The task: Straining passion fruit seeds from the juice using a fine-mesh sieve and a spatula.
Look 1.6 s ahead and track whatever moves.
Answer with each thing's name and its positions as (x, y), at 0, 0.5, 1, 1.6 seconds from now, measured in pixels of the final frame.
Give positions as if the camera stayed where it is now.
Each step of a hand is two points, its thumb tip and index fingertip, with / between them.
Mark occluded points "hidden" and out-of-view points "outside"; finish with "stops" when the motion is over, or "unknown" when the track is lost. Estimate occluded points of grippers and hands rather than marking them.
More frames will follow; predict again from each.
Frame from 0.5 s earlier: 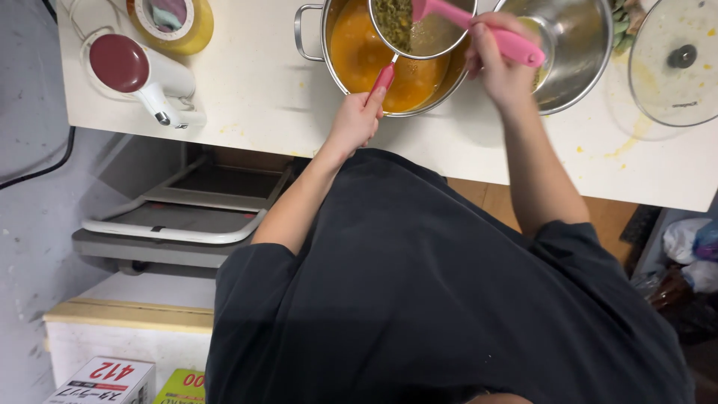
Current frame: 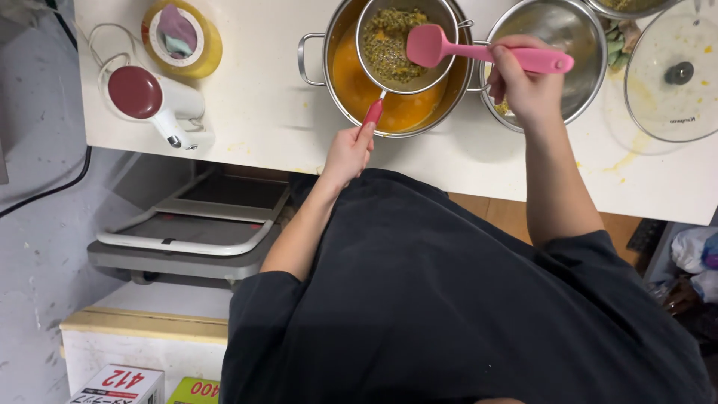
pink silicone spatula: (485, 53) (481, 55) (450, 60) (432, 52)
left hand: (370, 122)/(369, 149) (363, 119)/(360, 146) (360, 122)/(355, 148) (352, 117)/(344, 143)
right hand: (499, 47)/(494, 46) (501, 49)/(495, 50) (470, 50)/(465, 53) (436, 85)/(433, 70)

